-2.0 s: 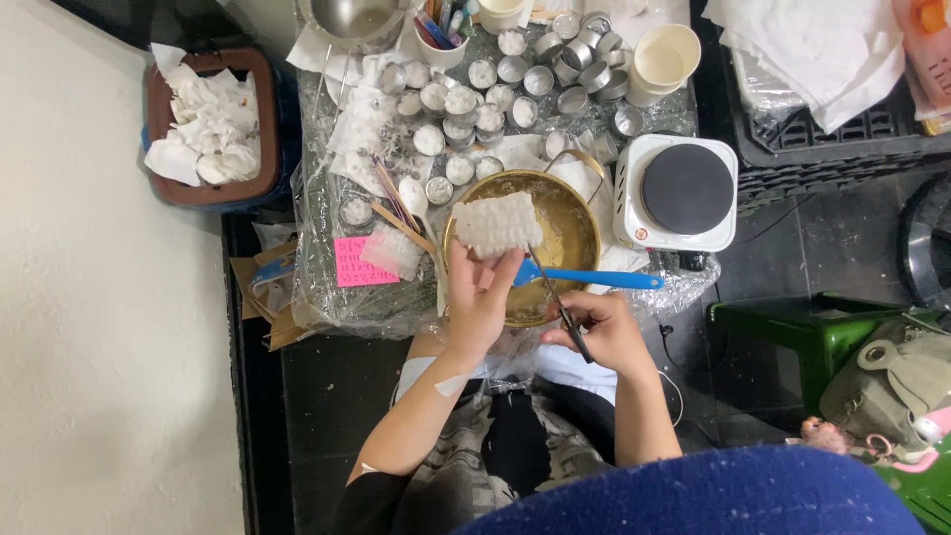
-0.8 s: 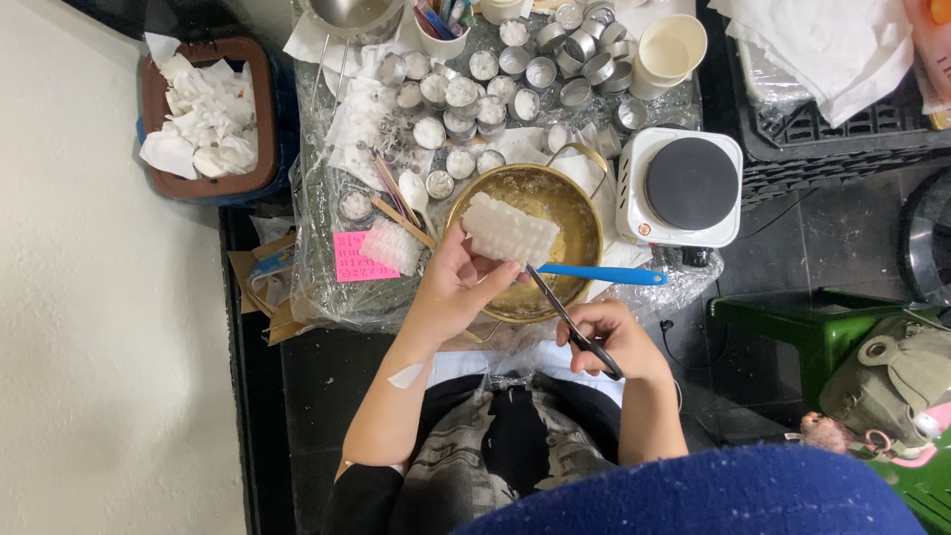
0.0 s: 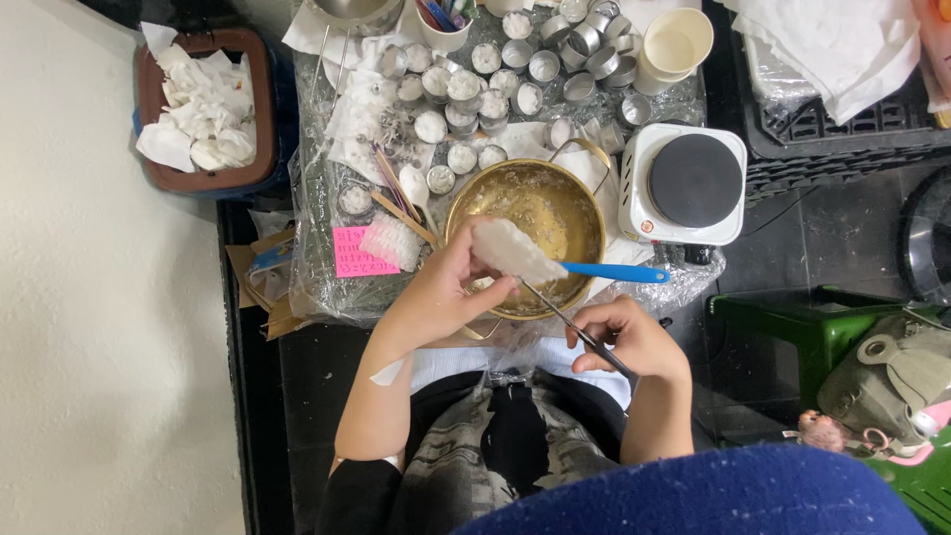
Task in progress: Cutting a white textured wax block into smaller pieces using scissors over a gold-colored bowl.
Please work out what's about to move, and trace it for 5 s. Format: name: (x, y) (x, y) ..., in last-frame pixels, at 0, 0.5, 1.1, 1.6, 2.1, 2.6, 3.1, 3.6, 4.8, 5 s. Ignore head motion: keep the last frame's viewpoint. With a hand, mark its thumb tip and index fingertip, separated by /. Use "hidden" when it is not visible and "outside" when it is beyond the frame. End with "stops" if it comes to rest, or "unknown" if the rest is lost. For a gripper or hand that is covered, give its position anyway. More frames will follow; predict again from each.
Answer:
black-handled scissors: (572, 325) (584, 332) (583, 314) (575, 317) (582, 307) (556, 323) (556, 324) (561, 326) (567, 326) (571, 331)
white textured wax block: (517, 253) (531, 259) (513, 215) (517, 228) stops
left hand: (512, 284)/(505, 228) (517, 283)/(532, 227) (506, 240)/(498, 213) (521, 269)/(522, 254) (496, 268)/(487, 262) (503, 279)/(504, 251) (509, 284)/(511, 271) (508, 285)/(509, 273) (497, 272)/(498, 261) (495, 272)/(499, 265)
right hand: (574, 372)/(576, 349) (583, 368)/(590, 351) (590, 358)/(588, 337) (569, 356)/(570, 335) (575, 356)/(573, 326) (548, 368)/(549, 334) (553, 372)/(550, 339) (556, 374)/(554, 340) (554, 364)/(561, 332) (559, 371)/(562, 337)

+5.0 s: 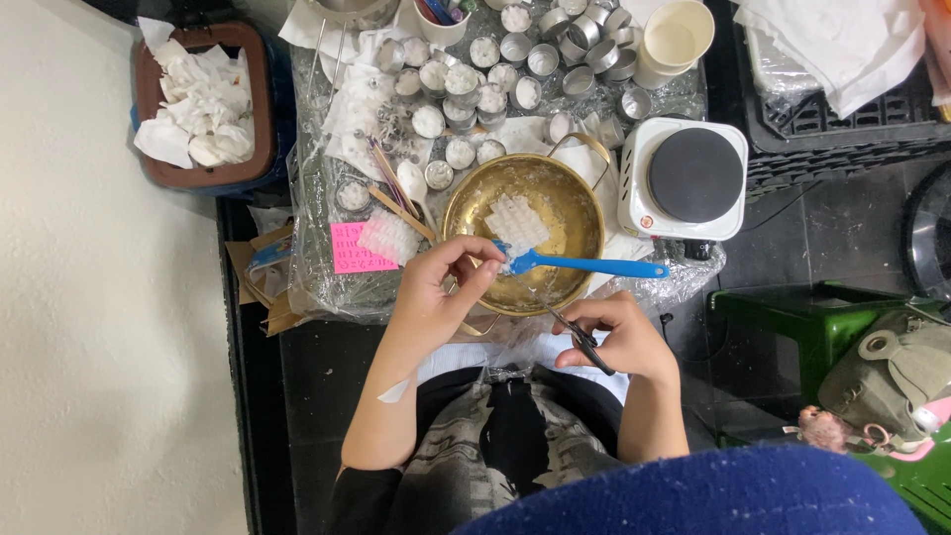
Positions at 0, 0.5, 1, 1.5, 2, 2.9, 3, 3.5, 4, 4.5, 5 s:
black-handled scissors: (571, 327) (573, 330) (574, 332) (574, 327) (563, 306) (543, 309) (544, 309) (556, 305) (539, 308) (541, 302) (559, 299)
tiny white wax piece: (504, 266) (506, 274) (506, 277) (506, 270) (503, 256) (525, 258) (525, 258) (514, 258) (530, 259) (537, 258) (522, 260)
left hand: (494, 268)/(498, 261) (503, 276)/(502, 271) (503, 283)/(503, 273) (499, 275)/(499, 267) (499, 258)/(501, 250) (522, 262)/(513, 254) (519, 262)/(502, 244) (508, 256)/(497, 243) (522, 269)/(523, 253) (530, 267)/(529, 256) (515, 267)/(513, 247)
right hand: (558, 366)/(561, 332) (560, 367)/(564, 338) (563, 369)/(567, 342) (561, 362)/(571, 332) (546, 347)/(552, 312) (536, 354)/(533, 326) (536, 355)/(535, 328) (547, 346)/(540, 316) (527, 350)/(522, 317) (531, 349)/(522, 319) (551, 341)/(541, 312)

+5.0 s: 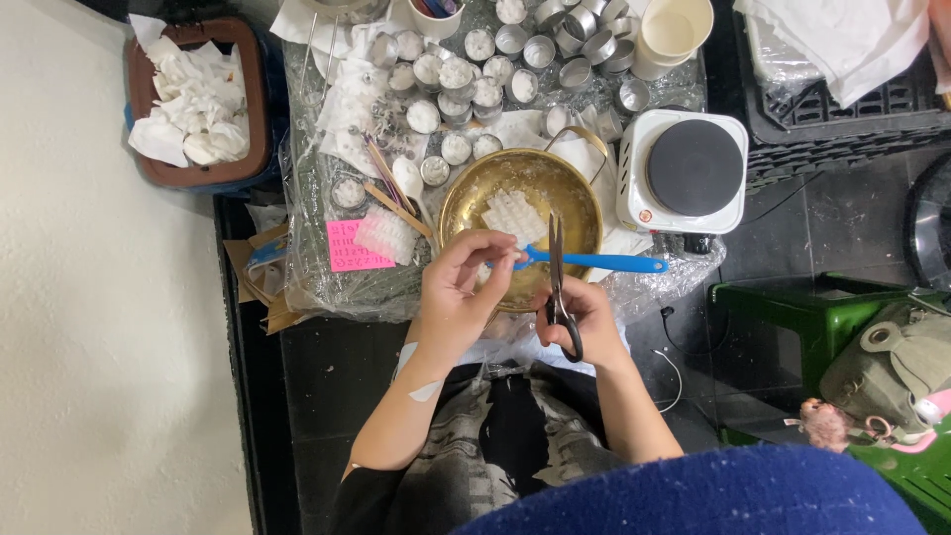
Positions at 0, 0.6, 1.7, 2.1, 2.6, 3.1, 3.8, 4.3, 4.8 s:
black-handled scissors: (557, 294) (541, 310) (542, 309) (543, 311) (559, 294) (559, 283) (566, 274) (566, 276) (611, 238)
white textured wax block: (514, 217) (514, 217) (514, 217) (514, 217) (514, 217) (514, 217) (514, 217) (529, 219) (541, 231)
left hand: (512, 263)/(509, 243) (500, 260)/(499, 223) (500, 261)/(486, 233) (508, 265)/(492, 235) (494, 262)/(486, 232) (363, 218)/(357, 206) (480, 225)/(469, 208) (508, 234)/(499, 221) (532, 273)/(533, 264)
right hand: (549, 337)/(540, 307) (528, 352)/(534, 324) (526, 350)/(538, 324) (535, 355)/(534, 322) (549, 338)/(547, 310) (540, 320)/(545, 299) (546, 310)/(547, 286) (547, 309)/(547, 285) (569, 251)/(584, 230)

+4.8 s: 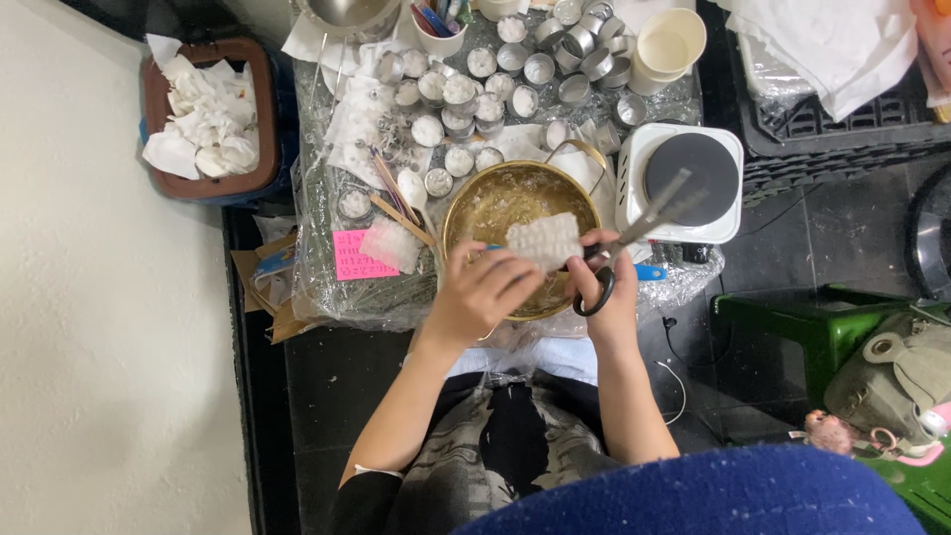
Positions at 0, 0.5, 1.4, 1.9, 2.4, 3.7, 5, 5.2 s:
black-handled scissors: (612, 248) (604, 256) (594, 261) (606, 260) (561, 299) (551, 323) (572, 319) (574, 324)
white textured wax block: (544, 241) (511, 259) (512, 275) (521, 287) (491, 270) (493, 263) (515, 232) (520, 240)
left hand: (535, 282)/(536, 272) (515, 268)/(508, 244) (512, 274)/(503, 243) (521, 277)/(524, 254) (494, 268)/(486, 244) (505, 261)/(499, 240) (509, 258)/(502, 220) (513, 261)/(510, 225)
right hand: (571, 261)/(586, 241) (547, 276)/(570, 247) (543, 290)/(567, 259) (558, 281)/(576, 256) (555, 345)/(538, 308) (547, 369)/(543, 346) (564, 358)/(578, 350) (568, 368)/(580, 353)

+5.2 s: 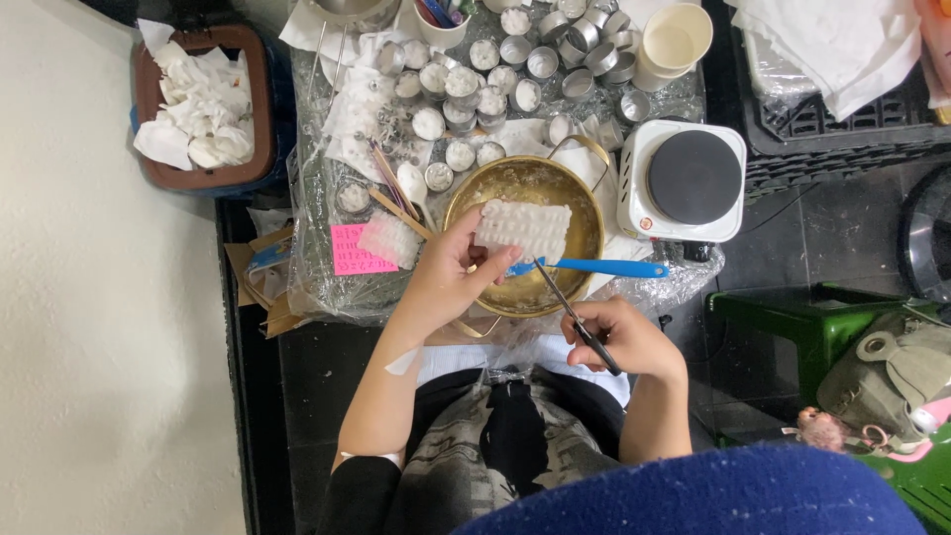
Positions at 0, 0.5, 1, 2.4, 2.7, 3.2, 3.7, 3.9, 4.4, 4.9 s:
white textured wax block: (523, 230) (531, 228) (533, 227) (538, 244) (543, 240) (547, 256) (552, 237) (556, 243) stops
left hand: (515, 252)/(512, 214) (522, 255)/(512, 190) (522, 246)/(506, 186) (524, 259)/(542, 199) (532, 255)/(532, 187) (541, 259)/(563, 219) (523, 248)/(530, 210) (518, 249)/(526, 224) (529, 275)/(532, 251) (528, 267)/(534, 246)

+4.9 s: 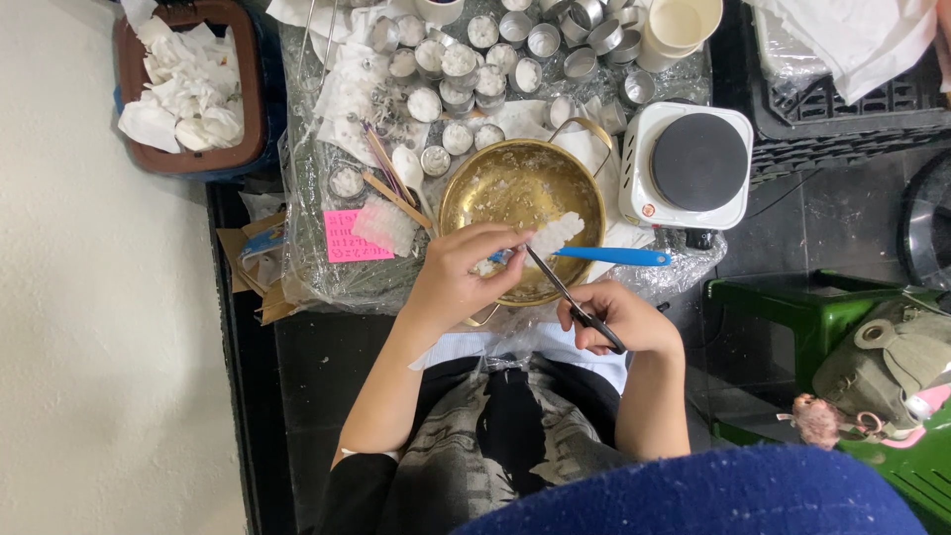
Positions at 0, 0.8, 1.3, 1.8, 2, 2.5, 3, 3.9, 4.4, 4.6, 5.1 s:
black-handled scissors: (572, 300) (568, 298) (605, 240) (606, 230) (603, 230) (599, 238) (611, 230) (611, 232) (580, 272) (553, 294) (569, 284)
white textured wax block: (554, 235) (541, 252) (550, 255) (545, 253) (544, 252) (540, 253) (547, 254) (552, 256) (517, 203) (526, 204) (534, 212)
left hand: (525, 256)/(530, 234) (513, 256)/(526, 243) (513, 252)/(522, 227) (344, 179)/(321, 149) (360, 184)/(359, 170) (521, 267)/(516, 241) (495, 263)/(510, 251) (514, 275)/(521, 257) (492, 249)/(491, 234) stops
right hand: (576, 346)/(572, 330) (564, 337)/(569, 325) (560, 265)/(585, 235) (553, 251)/(574, 234) (555, 249)/(573, 231) (545, 253)/(568, 233) (561, 245)/(573, 226) (557, 249)/(573, 230) (573, 310)/(545, 273) (537, 329)/(521, 293) (550, 316)/(534, 274)

